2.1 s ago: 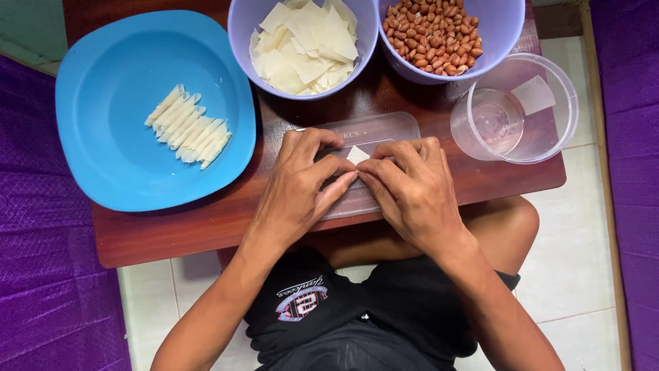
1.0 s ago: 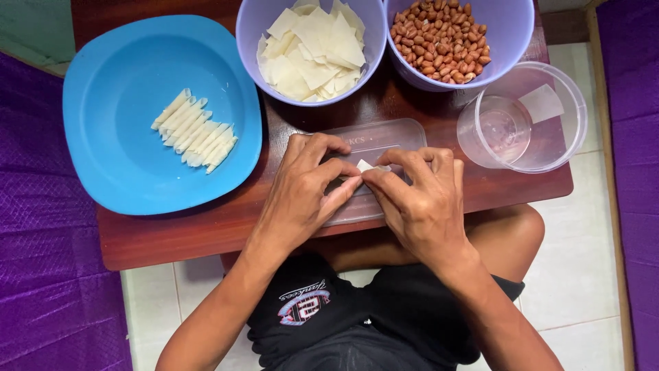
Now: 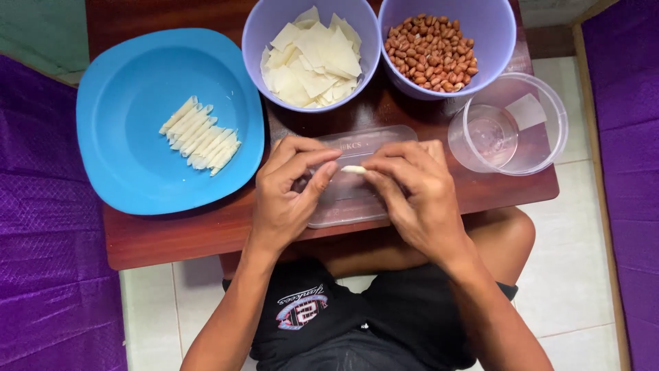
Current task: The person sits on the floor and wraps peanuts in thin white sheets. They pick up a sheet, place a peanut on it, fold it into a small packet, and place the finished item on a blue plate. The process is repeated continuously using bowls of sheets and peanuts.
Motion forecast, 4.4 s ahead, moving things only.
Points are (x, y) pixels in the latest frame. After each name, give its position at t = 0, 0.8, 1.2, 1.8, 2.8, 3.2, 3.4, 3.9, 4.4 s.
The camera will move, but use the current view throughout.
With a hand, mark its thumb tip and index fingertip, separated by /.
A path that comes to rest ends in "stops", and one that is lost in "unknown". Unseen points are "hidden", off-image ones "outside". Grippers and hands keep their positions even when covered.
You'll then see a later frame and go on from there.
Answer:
thin white wrapper rolled into a packet: (356, 169) (361, 175) (370, 178) (440, 151) (423, 169) (405, 204) (404, 206) (407, 197) (428, 200)
left hand: (336, 164)/(344, 154) (361, 184)/(363, 176) (376, 186)/(372, 179) (442, 159)/(439, 158) (433, 181)/(428, 176) (431, 230)/(417, 180) (420, 227)/(421, 190) (410, 203)/(409, 190) (415, 214)/(418, 210)
right hand: (367, 170)/(360, 169) (373, 187)/(363, 173) (380, 183)/(377, 175) (440, 166)/(474, 155) (436, 195)/(430, 177) (416, 213)/(395, 209) (405, 216)/(396, 210) (406, 208)/(407, 200) (430, 203)/(417, 207)

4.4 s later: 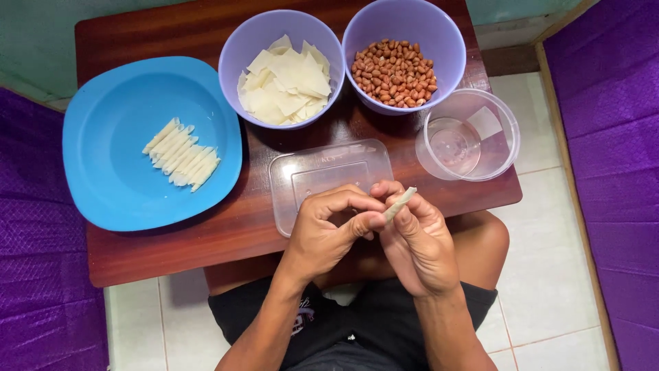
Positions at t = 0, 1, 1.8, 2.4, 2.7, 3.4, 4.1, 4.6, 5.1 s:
thin white wrapper rolled into a packet: (398, 204) (374, 205) (311, 203) (116, 151) (120, 124) (130, 130) (127, 128) (122, 130) (116, 132)
left hand: (386, 217)/(390, 213) (363, 198)/(368, 191) (254, 195)/(272, 217) (28, 159)/(41, 146) (106, 142)/(103, 128) (92, 140)/(116, 133) (86, 144)/(113, 129) (95, 144)/(102, 120) (201, 37)/(221, 19)
right hand: (401, 207)/(389, 211) (380, 220)/(376, 210) (309, 218)/(304, 206) (123, 156)/(115, 150) (126, 111)/(125, 114) (141, 117)/(147, 117) (131, 110)/(138, 118) (207, 31)/(188, 15) (280, 77)/(291, 73)

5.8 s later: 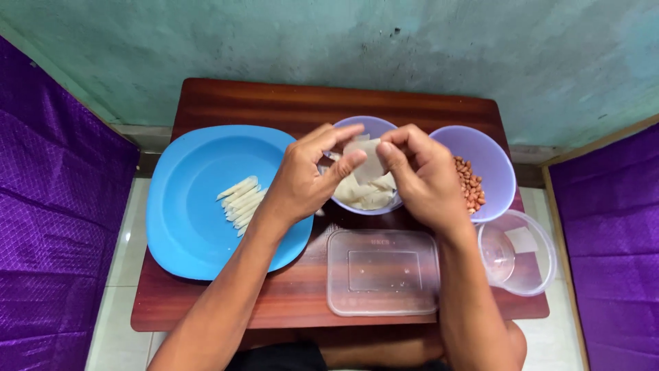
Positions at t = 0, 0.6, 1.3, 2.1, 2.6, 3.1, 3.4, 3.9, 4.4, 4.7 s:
thin white square wrapper: (366, 160) (366, 162) (371, 159) (366, 169) (375, 172) (383, 167) (373, 168) (367, 171) (381, 167) (365, 161)
left hand: (362, 154)/(366, 127) (363, 151)/(373, 148) (364, 160)/(363, 132) (366, 161)/(362, 157) (369, 162)/(373, 157) (366, 163)/(368, 158) (364, 164)/(366, 157) (365, 169)/(368, 172) (377, 186)/(375, 139) (361, 162)/(366, 153)
right hand: (384, 148)/(375, 150) (382, 156)/(373, 149) (378, 159)/(385, 141) (376, 164)/(374, 151) (386, 158)/(379, 158) (395, 153)/(394, 147) (383, 159)/(383, 153) (368, 168)/(367, 167) (389, 155)/(386, 157) (395, 155)/(385, 153)

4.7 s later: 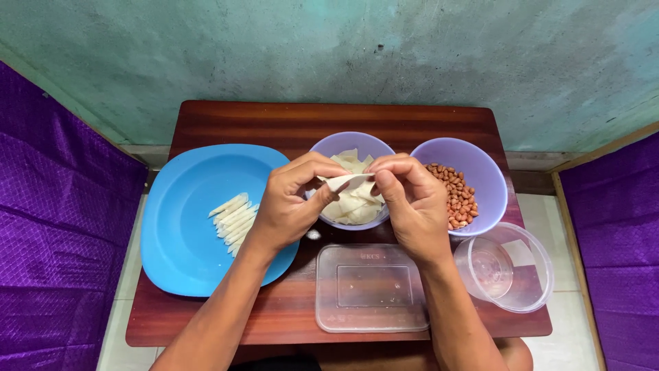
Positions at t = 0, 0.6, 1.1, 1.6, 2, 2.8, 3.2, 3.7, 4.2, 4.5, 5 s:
thin white square wrapper: (348, 182) (352, 190) (346, 189) (347, 190) (354, 191) (364, 189) (365, 191) (357, 185) (356, 186) (356, 190) (354, 185)
left hand: (344, 184)/(349, 175) (347, 178)/(339, 196) (343, 177)/(346, 181) (357, 195)/(352, 186) (348, 184)/(343, 210) (359, 188)/(347, 200) (357, 185)/(347, 198) (351, 178)/(343, 200) (352, 181)/(348, 199) (350, 183)/(340, 215) (338, 183)/(351, 149)
right hand: (378, 176)/(369, 174) (362, 187)/(358, 173) (361, 186)/(357, 182) (363, 183)/(359, 180) (366, 181)/(363, 174) (375, 177)/(367, 164) (371, 181)/(363, 164) (374, 175)/(367, 152) (371, 180)/(375, 149) (365, 184)/(367, 149) (364, 196)/(357, 194)

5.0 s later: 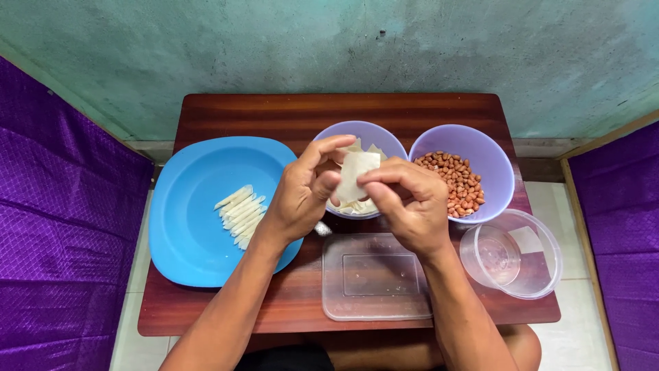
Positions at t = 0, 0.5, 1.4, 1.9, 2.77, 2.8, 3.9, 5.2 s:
thin white square wrapper: (357, 175) (362, 170) (388, 272) (380, 266) (375, 275) stops
left hand: (341, 173)/(353, 139) (344, 163)/(347, 142) (353, 271)/(364, 266) (370, 262)/(377, 253) (415, 209)/(413, 198) (414, 209)/(413, 198) (399, 200)/(427, 196) (399, 206)/(421, 201)
right hand: (367, 186)/(360, 184) (380, 169)/(385, 142) (415, 273)/(405, 255) (388, 277)/(387, 269) (435, 183)/(432, 172) (438, 179)/(436, 170) (459, 175)/(450, 167) (448, 181)/(441, 170)

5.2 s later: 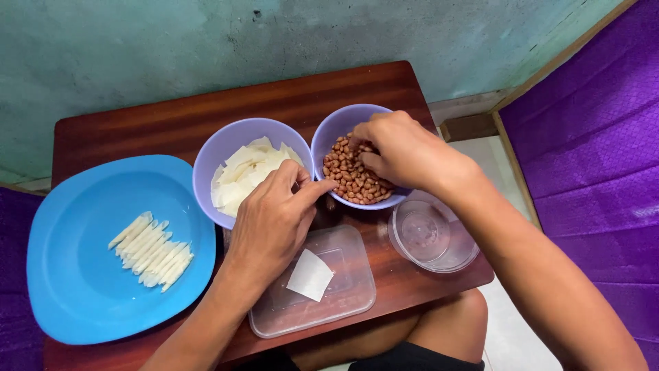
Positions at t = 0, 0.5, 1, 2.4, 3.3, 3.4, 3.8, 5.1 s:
left hand: (308, 199)/(330, 188) (308, 200)/(329, 189) (308, 201)/(330, 188) (308, 201)/(324, 192) (311, 297)/(308, 292) stops
right hand: (365, 157)/(358, 147) (369, 153)/(364, 156) (368, 145)/(363, 135) (366, 170)/(378, 168) (319, 291)/(317, 289) stops

